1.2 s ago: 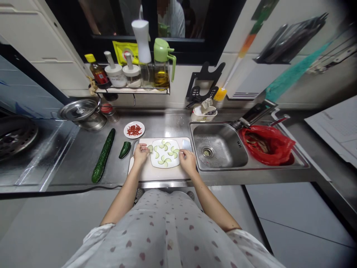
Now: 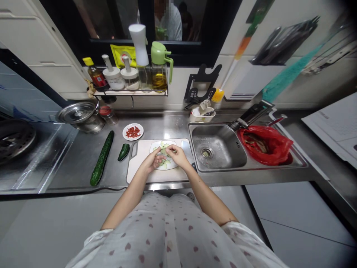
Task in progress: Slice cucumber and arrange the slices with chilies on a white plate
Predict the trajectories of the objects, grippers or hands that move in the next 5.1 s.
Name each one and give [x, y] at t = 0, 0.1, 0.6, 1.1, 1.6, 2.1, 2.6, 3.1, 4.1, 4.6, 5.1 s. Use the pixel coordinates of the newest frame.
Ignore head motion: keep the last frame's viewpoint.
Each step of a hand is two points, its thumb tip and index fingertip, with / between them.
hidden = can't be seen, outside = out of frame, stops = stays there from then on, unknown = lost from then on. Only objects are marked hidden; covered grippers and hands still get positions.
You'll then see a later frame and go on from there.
half-moon cucumber slice: [163, 151] [163, 151] [164, 149] [159, 148] [156, 150] stops
half-moon cucumber slice: [162, 152] [162, 152] [159, 149] [155, 150] [152, 153] [151, 153] [151, 154] [150, 153] [152, 153] stops
left hand: [161, 146]/[164, 150] [162, 147]/[164, 149] [162, 151]/[160, 145] [156, 151]/[153, 148] [152, 154]/[151, 152] [151, 155]/[151, 153] [151, 154]/[151, 152] [150, 153]/[150, 151] [154, 152]/[152, 152] stops
right hand: [166, 149]/[166, 151] [166, 149]/[166, 151] [164, 151]/[165, 152] [162, 148]/[161, 149] [159, 149]/[158, 149] [159, 150]/[157, 150] [159, 151]/[157, 151] [162, 149]/[161, 150] [157, 153]/[156, 154] [162, 153]/[162, 153] [161, 152]/[161, 153]

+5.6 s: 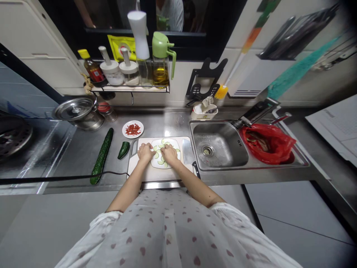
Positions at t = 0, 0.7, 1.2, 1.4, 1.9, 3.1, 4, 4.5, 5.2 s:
left hand: [155, 151]/[151, 149] [155, 151]/[152, 148] [154, 150]/[151, 149] [153, 152]/[150, 150] [153, 153]/[151, 151] [155, 153]/[157, 153] [144, 146]/[146, 144] [123, 135]/[122, 131] [133, 129]/[133, 130]
right hand: [162, 151]/[162, 152] [163, 151]/[162, 152] [157, 153]/[157, 155] [158, 153]/[157, 155] [161, 151]/[160, 152] [166, 153]/[164, 153] [181, 150]/[178, 149] [183, 151]/[179, 150] [183, 152]/[179, 151]

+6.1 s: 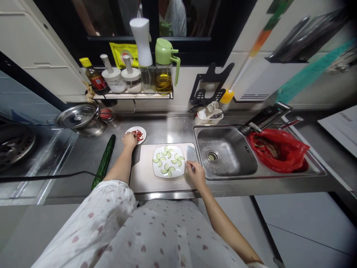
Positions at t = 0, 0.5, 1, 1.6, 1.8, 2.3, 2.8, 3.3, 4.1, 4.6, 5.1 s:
small red chili piece: hidden [136, 136] [158, 141] [167, 147] [168, 147] [165, 150] [167, 151] stops
left hand: [136, 137]/[137, 137] [137, 134]/[136, 134] [158, 142]/[154, 138] [168, 148]/[165, 144] [168, 148]/[166, 144] [163, 151]/[163, 149] [166, 150]/[165, 149] [166, 151]/[165, 149] [164, 148]/[163, 147] [149, 140]/[148, 140] [127, 138]/[127, 137]
right hand: [189, 164]/[185, 163] [187, 162]/[183, 161] [176, 149]/[173, 149] [168, 147]/[167, 147] [169, 147]/[168, 147] [169, 150]/[169, 152] [169, 151]/[168, 152] [169, 151]/[169, 152] [171, 148]/[170, 149] [178, 153]/[177, 154] [181, 156]/[179, 157]

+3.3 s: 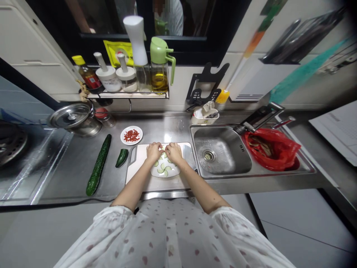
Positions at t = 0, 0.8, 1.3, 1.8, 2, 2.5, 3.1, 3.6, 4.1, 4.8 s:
small red chili piece: hidden hidden hidden hidden hidden hidden [126, 135] [140, 135] [155, 145] [167, 151]
left hand: [162, 150]/[161, 148] [160, 148]/[159, 146] [145, 140]/[144, 140] [123, 138]/[123, 136] [124, 137]/[124, 135] [125, 139]/[124, 137] [125, 137]/[125, 135] [142, 135]/[140, 135] [157, 145]/[155, 144] [168, 154]/[166, 149]
right hand: [166, 150]/[166, 151] [167, 147]/[167, 148] [174, 152]/[173, 153] [177, 155]/[175, 157] [178, 156]/[176, 157] [180, 156]/[178, 158] [178, 156]/[176, 158] [176, 156]/[174, 157] [175, 156]/[173, 158] [171, 152]/[171, 153]

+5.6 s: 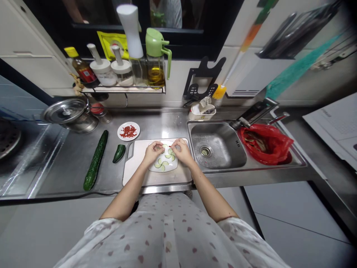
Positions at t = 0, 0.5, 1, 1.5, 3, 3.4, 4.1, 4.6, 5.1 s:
small red chili piece: [163, 147] [170, 153] [170, 154] [171, 153] hidden [170, 153] stops
left hand: [165, 149]/[163, 145] [167, 153]/[167, 152] [169, 153]/[169, 152] [169, 153]/[169, 152] [131, 134]/[131, 134] [121, 135]/[121, 134] [125, 136]/[123, 135] [125, 133]/[125, 133] [127, 131]/[127, 130]
right hand: [172, 147]/[172, 148] [173, 153]/[172, 154] [172, 153]/[172, 155] [173, 153]/[172, 153] [171, 153]/[169, 153] [171, 160]/[168, 160] stops

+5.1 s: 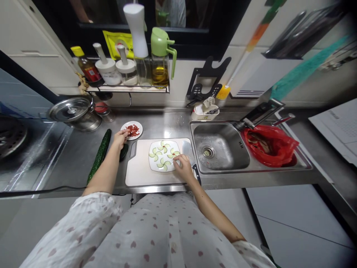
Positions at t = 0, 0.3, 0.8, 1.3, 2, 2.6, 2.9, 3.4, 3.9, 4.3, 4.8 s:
small red chili piece: [129, 130] [134, 131] [151, 140] [162, 149] [163, 153] [162, 157] [162, 161] [164, 163] hidden hidden hidden
left hand: [130, 131]/[130, 130] [135, 131]/[135, 129] [151, 139]/[150, 136] [162, 150]/[160, 146] [164, 154]/[164, 150] [161, 158]/[161, 156] [160, 162]/[161, 160] [162, 163]/[162, 163] [162, 162]/[163, 164] [162, 162]/[163, 164] [162, 161]/[162, 160]
right hand: [175, 161]/[173, 161] [176, 161]/[173, 160] [171, 156]/[169, 155] [164, 150]/[162, 150] [165, 155]/[164, 157] [165, 161]/[165, 162] [165, 162]/[165, 163] [165, 163]/[164, 163] [164, 163]/[164, 163] [165, 163]/[165, 164] [168, 160]/[167, 161]

